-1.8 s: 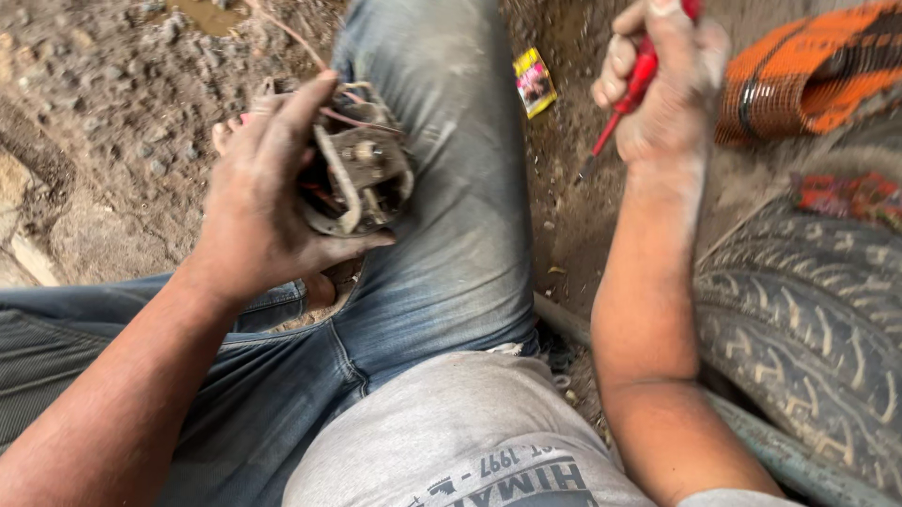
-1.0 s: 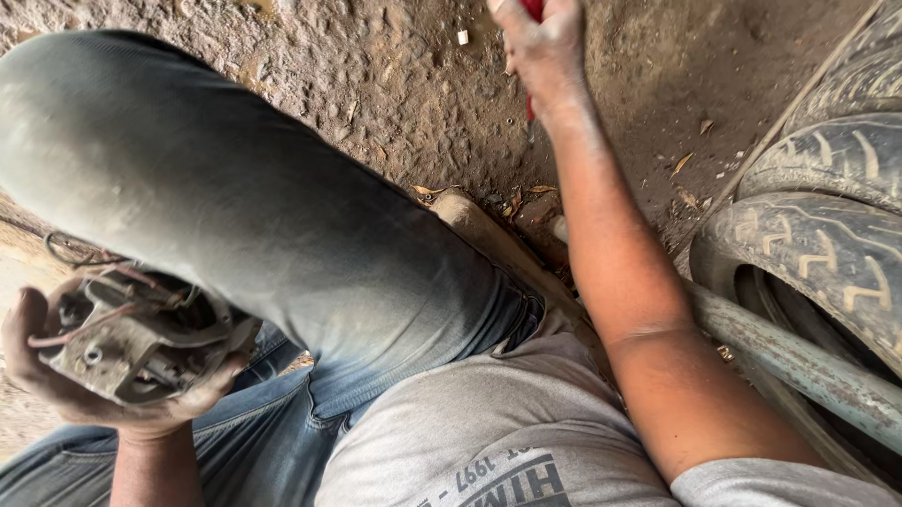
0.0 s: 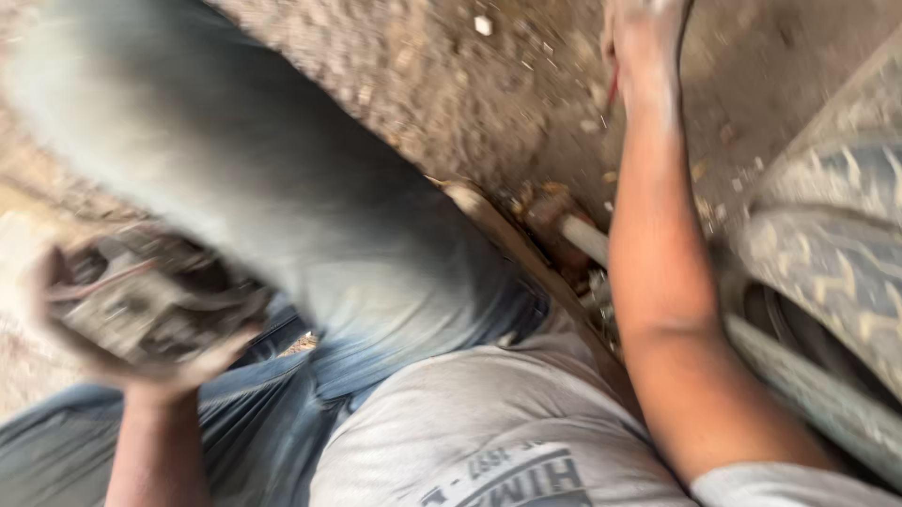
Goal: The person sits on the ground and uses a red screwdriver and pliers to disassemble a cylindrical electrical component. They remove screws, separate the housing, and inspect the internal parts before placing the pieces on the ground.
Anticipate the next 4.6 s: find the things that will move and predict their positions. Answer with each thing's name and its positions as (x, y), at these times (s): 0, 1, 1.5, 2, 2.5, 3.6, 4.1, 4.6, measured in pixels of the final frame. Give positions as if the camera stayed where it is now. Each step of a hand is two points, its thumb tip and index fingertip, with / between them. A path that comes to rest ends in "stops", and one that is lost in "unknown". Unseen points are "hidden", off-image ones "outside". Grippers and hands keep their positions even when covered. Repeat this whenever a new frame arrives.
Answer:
red screwdriver: (615, 77) hidden hidden (353, 219) stops
grey cylindrical motor housing: (176, 293) (181, 284) (221, 264) (85, 219) outside outside outside outside
motor stator with end bracket and wires: (134, 313) (191, 262) (234, 245) (112, 193) outside (73, 264) (66, 142) (62, 99)
left hand: (89, 326)/(119, 227) (294, 303)/outside (295, 319)/(28, 205) (32, 240)/(36, 164) outside outside unknown
right hand: outside (254, 265)/(132, 231) (308, 228)/(236, 183) (132, 244)/(107, 100) outside (29, 169)/(99, 187) (31, 92)/(41, 107) (60, 59)/(37, 76)

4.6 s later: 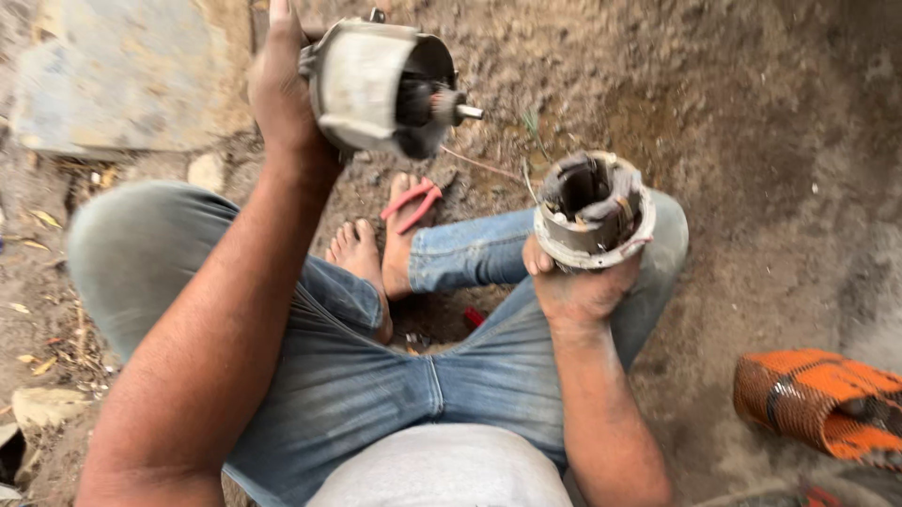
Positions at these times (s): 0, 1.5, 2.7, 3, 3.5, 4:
grey cylindrical motor housing: (374, 87) (420, 89) (539, 108) (509, 88) (488, 89) (456, 63)
motor rotor with shaft: (427, 103) (448, 105) (529, 104) (503, 76) (481, 63) (486, 112)
left hand: (277, 3)/(333, 28) outside/(400, 17) (481, 124)/(489, 20) (452, 57)/outside (435, 18)/(431, 27) (384, 7)/(426, 23)
right hand: (647, 228)/(582, 188) (528, 112)/(489, 104) (604, 115)/(525, 82) (593, 107)/(497, 86) (569, 120)/(454, 123) (540, 130)/(440, 145)

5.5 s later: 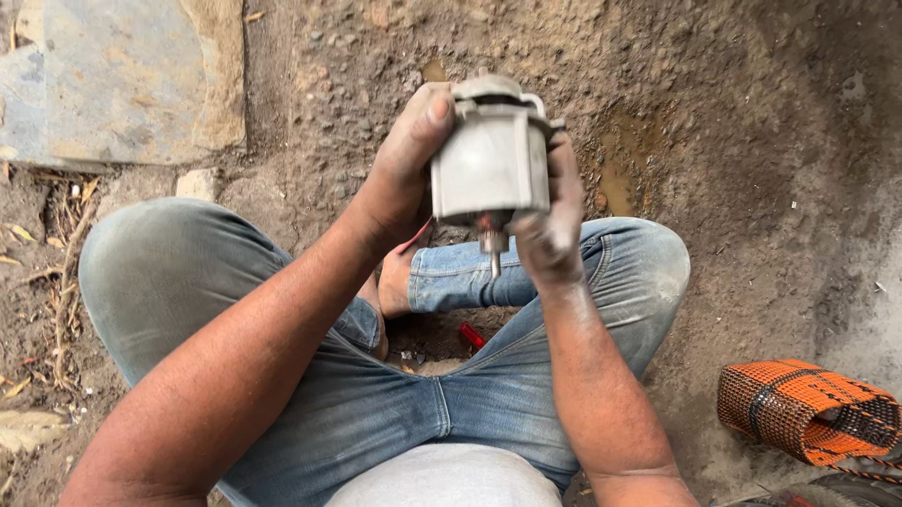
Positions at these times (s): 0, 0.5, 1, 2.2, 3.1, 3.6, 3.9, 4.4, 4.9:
red-handled pliers: (414, 237) hidden hidden hidden (709, 160) outside (638, 163) (849, 205) (462, 176)
grey cylindrical motor housing: (489, 155) (491, 190) (489, 194) (444, 62) (440, 92) (452, 107) (451, 107) (450, 106) (327, 47)
motor rotor with shaft: (490, 225) (493, 175) (488, 182) (445, 78) (446, 78) (456, 95) (459, 95) hidden hidden
left hand: (445, 107)/(490, 96) (444, 155)/(472, 120) (436, 176)/(485, 117) (475, 122)/(402, 1) (469, 134)/(398, 27) (473, 154)/(417, 44) (470, 148)/(419, 46) (487, 149)/(416, 28) (218, 34)/(352, 22)
right hand: (527, 221)/(523, 132) (470, 230)/(547, 152) (466, 229)/(548, 167) (382, 194)/(442, 174) (634, 169)/(645, 147) (689, 160)/(707, 139) (587, 170)/(602, 145) (675, 178)/(705, 168) (454, 208)/(472, 199)

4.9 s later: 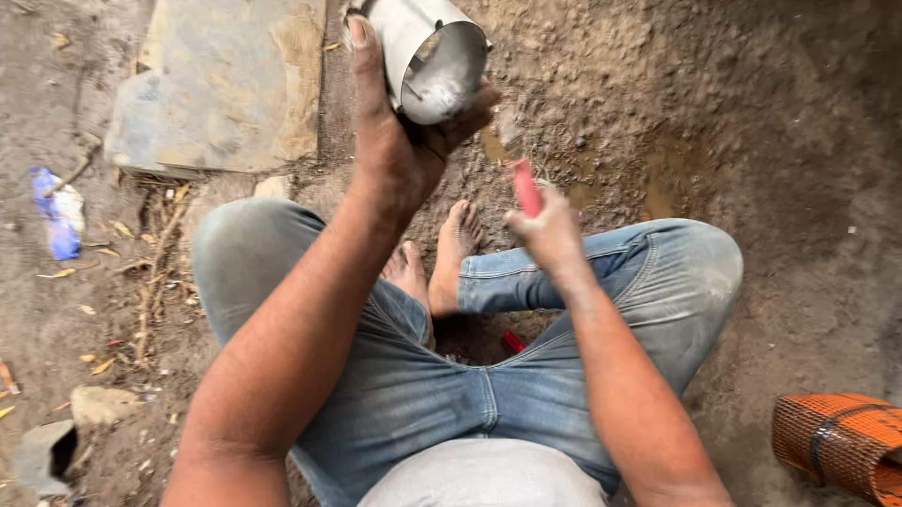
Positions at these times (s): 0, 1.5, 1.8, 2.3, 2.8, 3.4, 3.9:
red-handled pliers: (523, 180) (459, 248) stops
grey cylindrical motor housing: (427, 56) (584, 176) (581, 191) (575, 190) (580, 187) (602, 170) (622, 168)
left hand: (352, 42)/(444, 38) (549, 232)/(575, 115) (556, 239)/(589, 127) (556, 223)/(561, 158) (550, 227)/(551, 171) (579, 216)/(586, 114) (578, 214)/(609, 159)
right hand: (512, 212)/(528, 204) (692, 184)/(608, 136) (661, 214)/(617, 141) (621, 217)/(614, 151) (644, 197)/(622, 143) (681, 161)/(640, 143) (709, 186)/(666, 147)

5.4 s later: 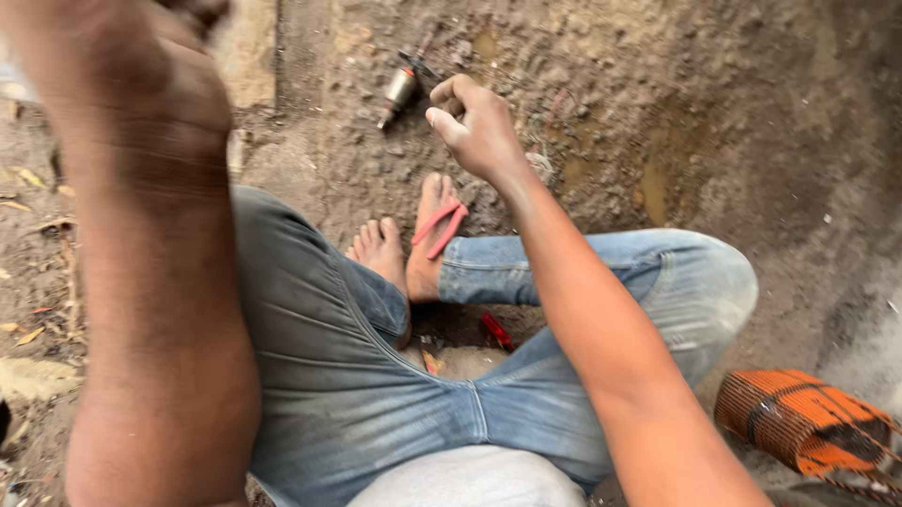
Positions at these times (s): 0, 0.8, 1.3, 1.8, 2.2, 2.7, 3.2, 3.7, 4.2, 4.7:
grey cylindrical motor housing: hidden outside outside (473, 88) (549, 112) (550, 110) (529, 97) (537, 107) stops
right hand: (421, 115)/(429, 92) (435, 32)/(432, 68) outside (545, 176)/(557, 116) (522, 189)/(593, 87) (547, 182)/(603, 88) (574, 177)/(591, 107) (570, 196)/(609, 109) (573, 203)/(612, 111) (577, 204)/(613, 109)

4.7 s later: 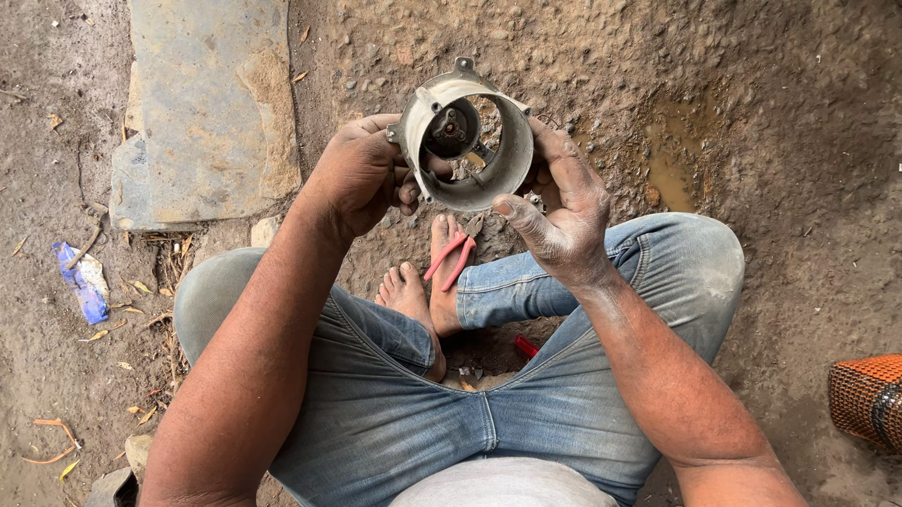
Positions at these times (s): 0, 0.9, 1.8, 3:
grey cylindrical motor housing: (462, 141) (451, 135) (416, 136) (426, 182)
left hand: (421, 144)/(440, 130) (421, 114)/(415, 83) (436, 138)/(427, 136) (412, 183)/(399, 178)
right hand: (502, 207)/(525, 123) (507, 173)/(510, 113) (500, 177)/(504, 151) (581, 141)/(579, 134)

